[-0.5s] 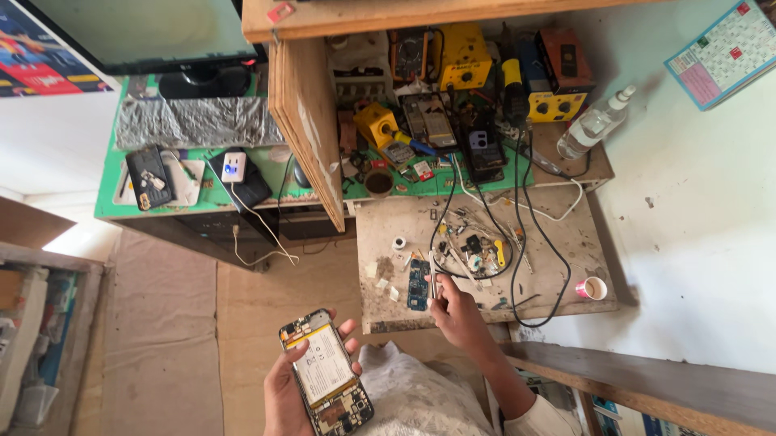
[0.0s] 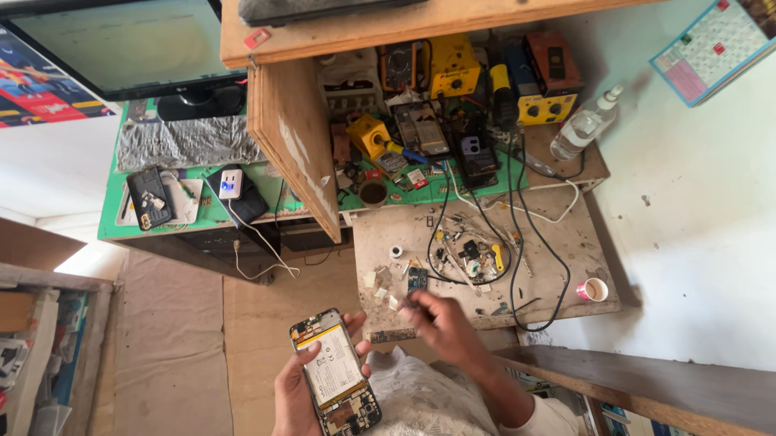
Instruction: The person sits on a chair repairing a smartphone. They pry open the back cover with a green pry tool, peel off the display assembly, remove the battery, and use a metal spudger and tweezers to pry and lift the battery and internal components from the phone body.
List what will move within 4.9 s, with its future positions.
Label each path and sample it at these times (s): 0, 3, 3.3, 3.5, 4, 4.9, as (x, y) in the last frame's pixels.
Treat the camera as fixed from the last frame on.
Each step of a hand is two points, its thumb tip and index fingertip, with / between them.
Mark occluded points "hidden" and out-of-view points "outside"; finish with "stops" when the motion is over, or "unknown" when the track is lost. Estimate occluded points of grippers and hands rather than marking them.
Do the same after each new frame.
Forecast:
opened smartphone with exposed battery: (335, 373) (310, 397) (310, 401) (311, 402) (301, 404) (165, 428)
long metal tweezers: (409, 304) hidden outside (507, 7) (385, 128) (181, 328)
left hand: (316, 343)/(342, 315) (281, 368)/(315, 328) (278, 374)/(313, 331) (280, 375)/(316, 333) (269, 381)/(303, 334) (142, 398)/(155, 386)

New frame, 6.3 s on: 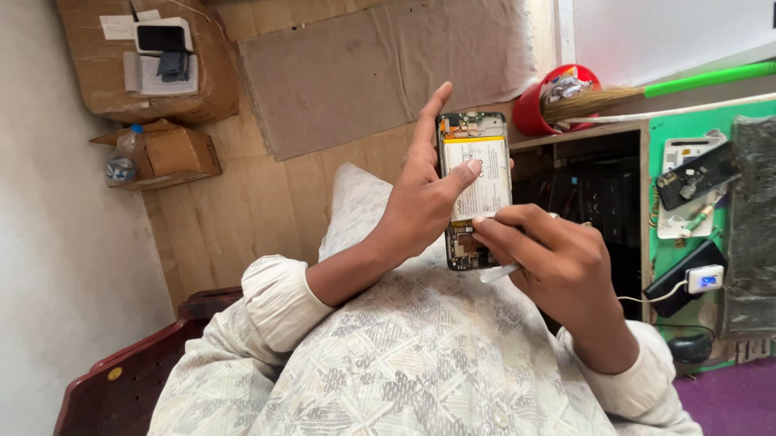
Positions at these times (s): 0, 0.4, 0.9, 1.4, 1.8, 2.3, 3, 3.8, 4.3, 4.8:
opened smartphone with exposed battery: (475, 190) (513, 189) (533, 188) (562, 198) (578, 228) (568, 256) (568, 277) (563, 277) stops
long metal tweezers: (500, 271) (526, 267) (641, 253) (757, 239) outside (773, 344) (735, 367) (756, 351) (739, 361) (743, 362)
left hand: (477, 164)/(448, 84) (515, 162)/(501, 87) (543, 148)/(547, 103) (575, 162)/(579, 164) (585, 221)/(588, 211) (565, 263)/(576, 252) (566, 276)/(571, 267) (562, 276)/(571, 262) stops
right hand: (484, 241)/(484, 221) (529, 237)/(523, 219) (720, 215)/(654, 206) (729, 227)/(720, 208) (724, 228)/(747, 211) (656, 311)/(752, 288) (645, 341)/(694, 317) (634, 316)/(695, 298) (621, 318)/(692, 297) (622, 320)/(678, 310)

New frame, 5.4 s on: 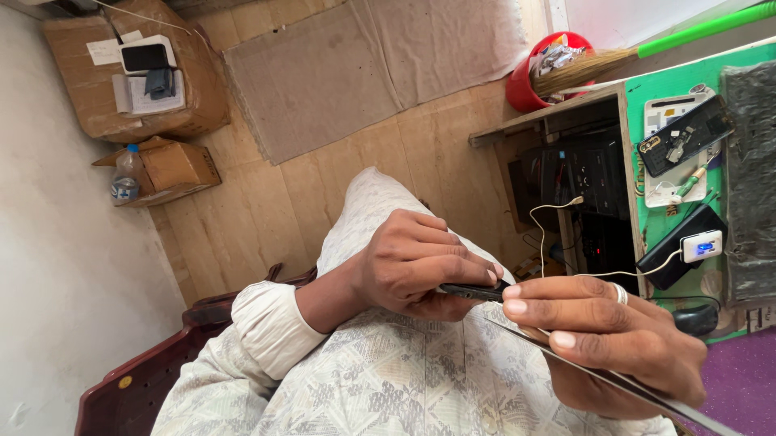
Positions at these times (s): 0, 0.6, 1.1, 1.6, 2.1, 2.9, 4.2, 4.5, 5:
opened smartphone with exposed battery: (475, 289) (474, 287) (477, 281) (477, 268) (482, 268) (480, 272) (469, 247) (477, 266) (475, 270)
long metal tweezers: (616, 379) (633, 379) (634, 367) (639, 354) (654, 353) (632, 365) (632, 306) (647, 347) (598, 369)
left hand: (479, 300)/(487, 276) (479, 298)/(488, 277) (483, 290)/(490, 274) (480, 273)/(482, 258) (478, 279)/(478, 256) (476, 284)/(478, 258) (480, 255)/(482, 244) (483, 274)/(486, 260) (482, 279)/(488, 264)
right hand: (529, 342)/(560, 330) (525, 329)/(563, 321) (558, 337)/(596, 318) (539, 316)/(584, 301) (568, 311)/(616, 296) (528, 301)/(565, 301) (539, 272)/(562, 267) (540, 300)/(570, 290) (513, 334)/(562, 315)

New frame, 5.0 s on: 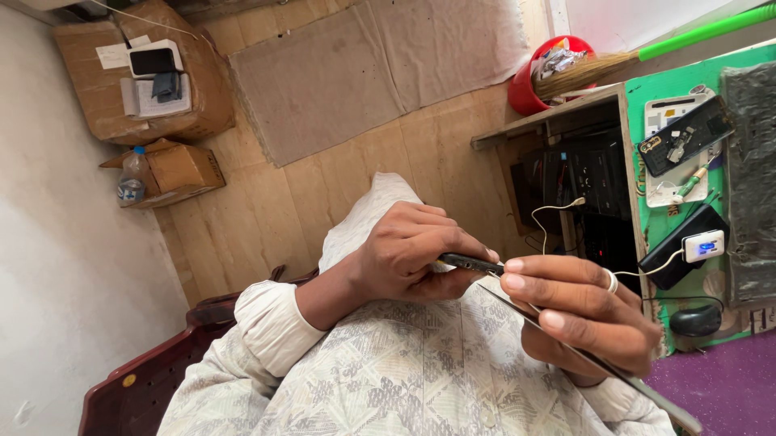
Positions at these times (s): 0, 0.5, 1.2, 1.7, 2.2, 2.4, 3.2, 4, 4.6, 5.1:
opened smartphone with exposed battery: (473, 264) (480, 259) (479, 265) (474, 285) (475, 286) (475, 286) (471, 274) (479, 286) (415, 297) (416, 332)
long metal tweezers: (590, 357) (649, 324) (668, 292) (621, 376) (617, 366) (622, 369) (615, 366) (653, 344) (604, 312) (562, 320)
left hand: (480, 273)/(486, 258) (475, 263)/(481, 251) (475, 268)/(480, 258) (478, 298)/(481, 273) (479, 298)/(482, 273) (478, 295)/(481, 274) (476, 283)/(479, 267) (478, 292)/(483, 285) (444, 297)/(440, 298) (438, 336)/(463, 345)
right hand: (510, 326)/(555, 305) (577, 282)/(631, 277) (604, 255)/(651, 250) (532, 324)/(558, 322) (522, 315)/(546, 312) (526, 316)/(550, 313) (528, 318)/(567, 311) (628, 350)/(665, 312) (557, 321)/(565, 284) (508, 332)/(498, 310)

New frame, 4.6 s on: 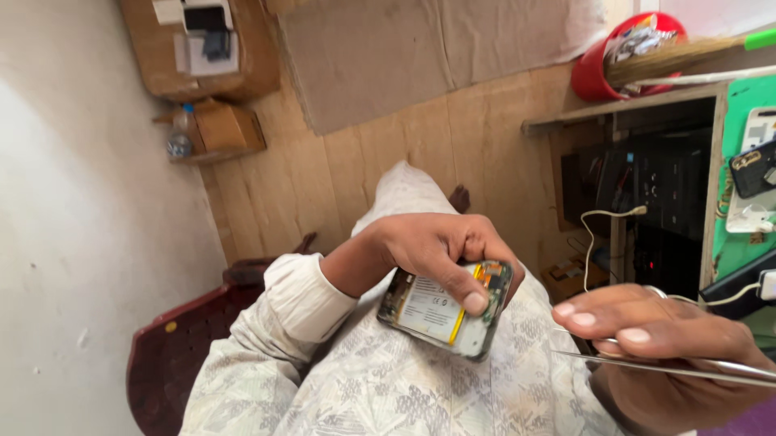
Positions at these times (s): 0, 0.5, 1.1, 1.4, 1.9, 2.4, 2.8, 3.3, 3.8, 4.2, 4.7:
opened smartphone with exposed battery: (444, 305) (439, 339) (445, 332) (447, 334) (447, 335) (443, 336) (441, 336) (439, 336) (438, 334) (442, 297) (424, 197)
long metal tweezers: (673, 366) (619, 371) (622, 380) (624, 384) (615, 389) (616, 365) (616, 364) (608, 353) (601, 320) (670, 283) (676, 252)
left hand: (476, 313)/(471, 309) (464, 350)/(489, 361) (474, 341)/(497, 349) (479, 348)/(499, 354) (476, 347)/(496, 352) (473, 345)/(487, 345) (470, 347)/(482, 346) (466, 345)/(478, 345) (468, 344)/(493, 344) (483, 293)/(481, 291) (474, 170)/(466, 181)
right hand: (608, 362)/(627, 323) (548, 368)/(540, 343) (535, 368)/(523, 345) (539, 372)/(528, 351) (525, 376)/(522, 354) (524, 362)/(523, 349) (508, 368)/(520, 354) (505, 366)/(522, 353) (518, 351)/(532, 338) (593, 285)/(613, 275) (619, 236)/(634, 234)

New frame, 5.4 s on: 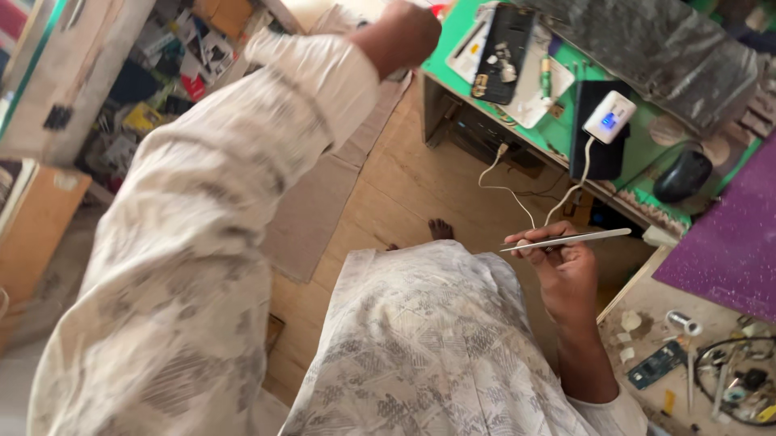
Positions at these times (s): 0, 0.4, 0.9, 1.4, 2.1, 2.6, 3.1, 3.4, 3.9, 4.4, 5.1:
opened smartphone with exposed battery: hidden hidden hidden (380, 58) (496, 318) (473, 288) (477, 291) (482, 296) (487, 297) (478, 295) (480, 304)
long metal tweezers: (566, 240) (568, 258) (588, 258) (592, 225) (575, 272) (550, 343) (561, 352) (587, 356) (609, 360) (604, 352) (610, 362)
left hand: (431, 63)/(434, 44) (462, 47)/(467, 28) unknown
right hand: (523, 244)/(532, 238) (530, 264)/(535, 256) (545, 260)/(552, 253) (549, 230)/(553, 223) (658, 363)/(661, 342) (554, 346)/(542, 313) (530, 342)/(532, 319) (523, 334)/(534, 314) (529, 328)/(546, 314) (527, 325)/(536, 310) (530, 329)/(538, 317)

